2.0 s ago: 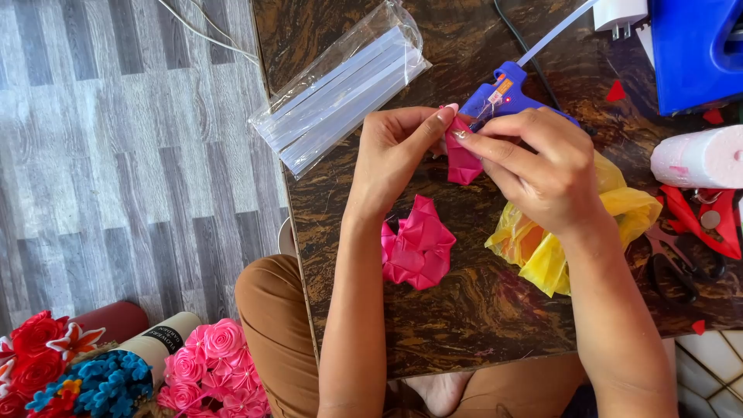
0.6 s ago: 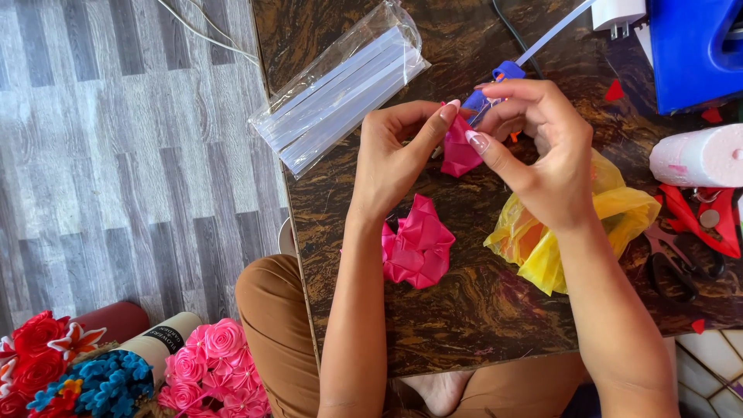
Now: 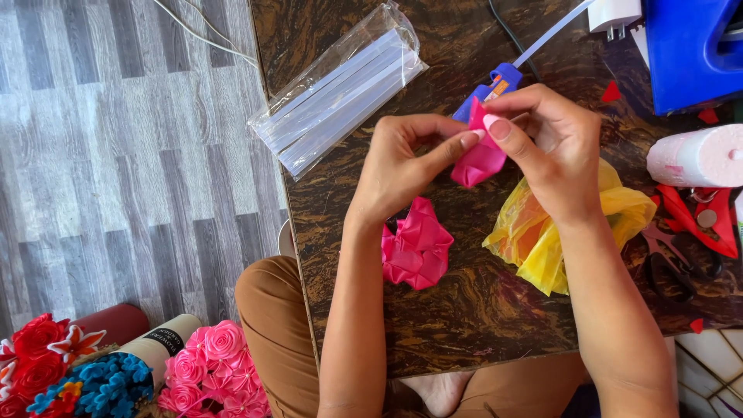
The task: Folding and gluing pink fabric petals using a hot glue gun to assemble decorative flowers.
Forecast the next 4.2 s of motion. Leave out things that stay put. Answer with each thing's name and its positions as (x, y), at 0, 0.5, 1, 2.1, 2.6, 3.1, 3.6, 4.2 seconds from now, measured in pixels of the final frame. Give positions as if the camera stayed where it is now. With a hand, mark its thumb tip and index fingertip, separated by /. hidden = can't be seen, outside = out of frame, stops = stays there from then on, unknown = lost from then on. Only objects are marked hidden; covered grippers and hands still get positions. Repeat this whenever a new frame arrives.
blue hot glue gun: (495, 91) (495, 91) (499, 102) (551, 57) (549, 58) (548, 59) (550, 66) (517, 101)
pink ribbon petal: (479, 153) (486, 145) (445, 100) (452, 111) (450, 111) (448, 111) (448, 112) (436, 99)
left hand: (475, 136)/(480, 144) (480, 139)/(485, 135) (430, 101)/(435, 88) (441, 111)/(445, 100) (438, 111)/(442, 97) (436, 110)/(441, 97) (437, 111)/(441, 99) (425, 101)/(422, 80)
right hand: (489, 120)/(485, 106) (505, 110)/(505, 108) (490, 137)/(523, 95) (538, 88)/(563, 70) (534, 86)/(567, 64) (529, 84)/(569, 61) (531, 84)/(585, 75) (513, 134)/(543, 93)

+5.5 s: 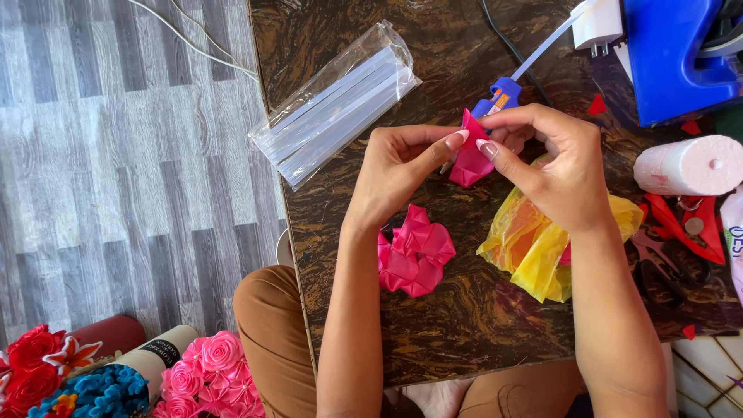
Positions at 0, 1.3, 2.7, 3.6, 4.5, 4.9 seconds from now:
pink ribbon petal: (470, 157) (479, 175) (472, 168) (471, 161) (427, 212) (427, 212)
left hand: (460, 137)/(470, 136) (457, 148)/(471, 151) (468, 149)/(473, 151) (458, 138)/(460, 143) (356, 93)/(407, 108) (370, 92)/(413, 108)
right hand: (483, 145)/(483, 123) (487, 146)/(482, 143) (487, 138)/(492, 133) (493, 140)/(498, 139) (604, 247)/(597, 231) (580, 254)/(592, 250)

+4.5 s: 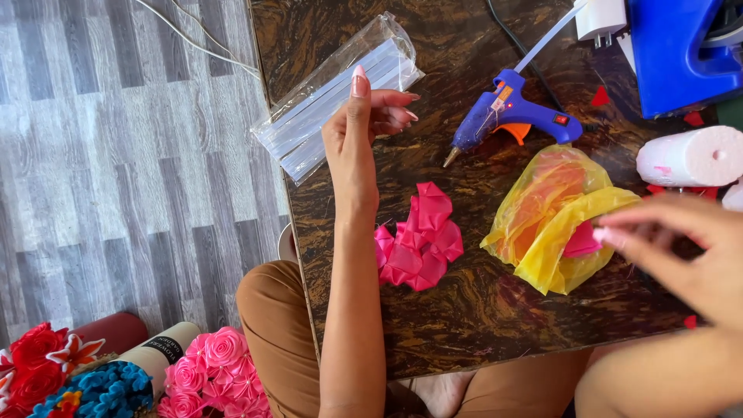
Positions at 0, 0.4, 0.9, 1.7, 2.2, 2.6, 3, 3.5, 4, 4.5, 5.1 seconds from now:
blue hot glue gun: (506, 109) (506, 109) (506, 109) (506, 109) (501, 110) (550, 86) (574, 56) (555, 62) (554, 63) (552, 64) (497, 107)
pink ribbon petal: (584, 239) (584, 241) (679, 237) (451, 118) (396, 108) (393, 108) (404, 114) (404, 114) (405, 115) (419, 117) (415, 115)
yellow plastic bag: (553, 221) (553, 221) (577, 225) (562, 236) stops
left hand: (360, 86)/(411, 102) (374, 85)/(417, 101) (395, 89)/(425, 107) (454, 121)/(473, 141) (429, 102)/(432, 101) (413, 94)/(423, 105) (430, 106)/(421, 143) (429, 109)/(419, 142) (430, 109)/(420, 139) (444, 112)/(444, 116) (444, 106)/(437, 139)
right hand: (607, 240)/(599, 224) (582, 247)/(593, 243) (699, 231)/(695, 203) (477, 117)/(481, 94) (494, 144)/(524, 95) (531, 112)/(566, 72) (557, 83)/(597, 67) (546, 85)/(591, 63) (544, 83)/(587, 67) (542, 83)/(591, 53) (484, 133)/(519, 95)

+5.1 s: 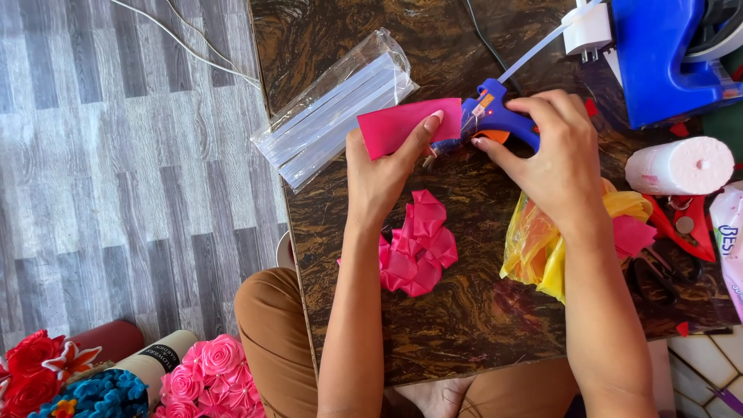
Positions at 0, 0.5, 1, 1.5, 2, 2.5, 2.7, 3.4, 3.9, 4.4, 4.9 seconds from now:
pink ribbon petal: (409, 124) (424, 128) (413, 132) (413, 130) (421, 130) (421, 131) (421, 130) (423, 128) (420, 131) (409, 121) (383, 107)
left hand: (436, 115)/(430, 147) (448, 123)/(454, 127) (444, 130)/(446, 145) (444, 116)/(459, 140) (448, 129)/(457, 145) (454, 129)/(459, 146) (452, 129)/(458, 147) (445, 126)/(450, 147) (457, 135)/(452, 151) (437, 119)/(433, 143) (406, 101)/(411, 126)
right hand: (477, 141)/(510, 105) (470, 135)/(474, 122) (474, 132)/(468, 122) (481, 126)/(467, 118) (493, 134)/(483, 124) (482, 132)/(485, 128) (484, 131)/(488, 127) (485, 132)/(488, 128) (483, 135)/(486, 133) (514, 103)/(515, 105) (488, 144)/(512, 107)

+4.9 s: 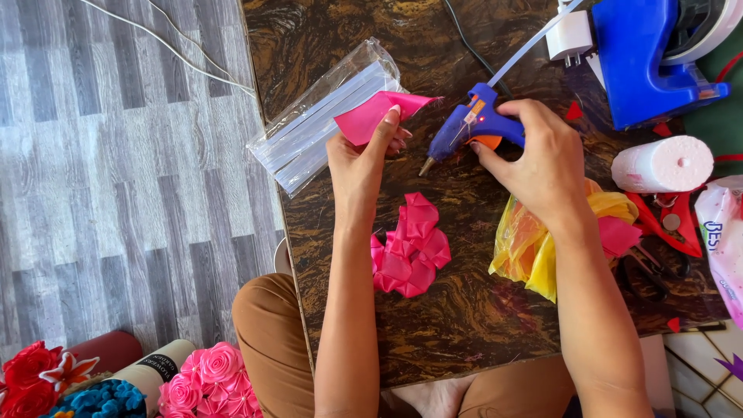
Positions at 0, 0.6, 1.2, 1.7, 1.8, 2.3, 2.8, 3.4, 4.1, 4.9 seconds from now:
blue hot glue gun: (478, 120) (508, 88) (507, 87) (506, 89) (507, 89) (508, 91) (503, 96) (485, 104) stops
pink ribbon petal: (377, 115) (387, 120) (386, 122) (386, 124) (386, 123) (387, 123) (379, 118) (424, 142) (448, 130) (440, 130)
left hand: (399, 109)/(404, 132) (407, 119)/(415, 143) (407, 120)/(415, 147) (407, 121)/(414, 148) (407, 121)/(414, 148) (407, 122)/(413, 148) (397, 117)/(405, 132) (445, 156)/(444, 156) (447, 147)/(451, 153) (441, 142)/(443, 163)
right hand: (480, 149)/(502, 112) (499, 111)/(534, 84) (498, 110)/(534, 80) (499, 110)/(532, 80) (499, 110)/(535, 79) (500, 108)/(541, 85) (493, 119)/(527, 88) (460, 165)/(469, 136) (470, 164)/(474, 150) (465, 166)/(471, 152)

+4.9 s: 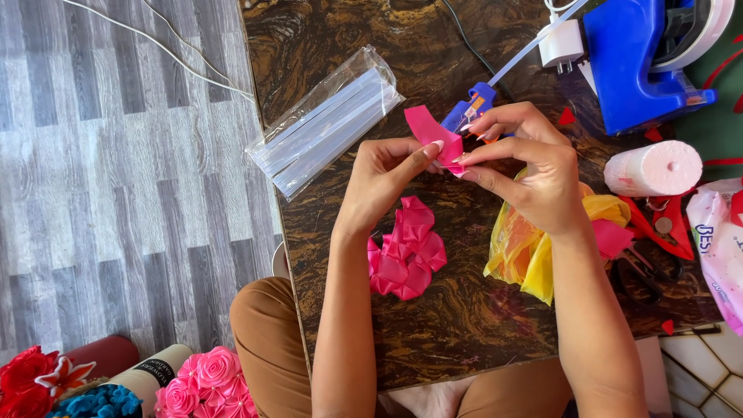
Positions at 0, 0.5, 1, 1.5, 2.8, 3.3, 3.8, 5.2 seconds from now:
blue hot glue gun: (471, 109) (471, 109) (471, 109) (471, 109) (471, 109) (471, 109) (471, 109) (521, 87)
pink ribbon petal: (434, 136) (432, 125) (432, 126) (438, 129) (452, 133) (451, 130) (404, 122) (425, 151)
left hand: (436, 147)/(438, 167) (440, 145)/(444, 164) (445, 148)/(448, 165) (452, 161)/(450, 163) (457, 166)/(449, 175) (458, 162)/(449, 171) (390, 113)/(399, 112) (417, 129)/(421, 132)
right hand: (459, 170)/(465, 157) (456, 164)/(467, 152) (455, 157)/(486, 143) (456, 157)/(493, 142) (466, 153)/(492, 142) (467, 155)/(492, 145) (497, 123)/(511, 110) (509, 113)/(542, 87)

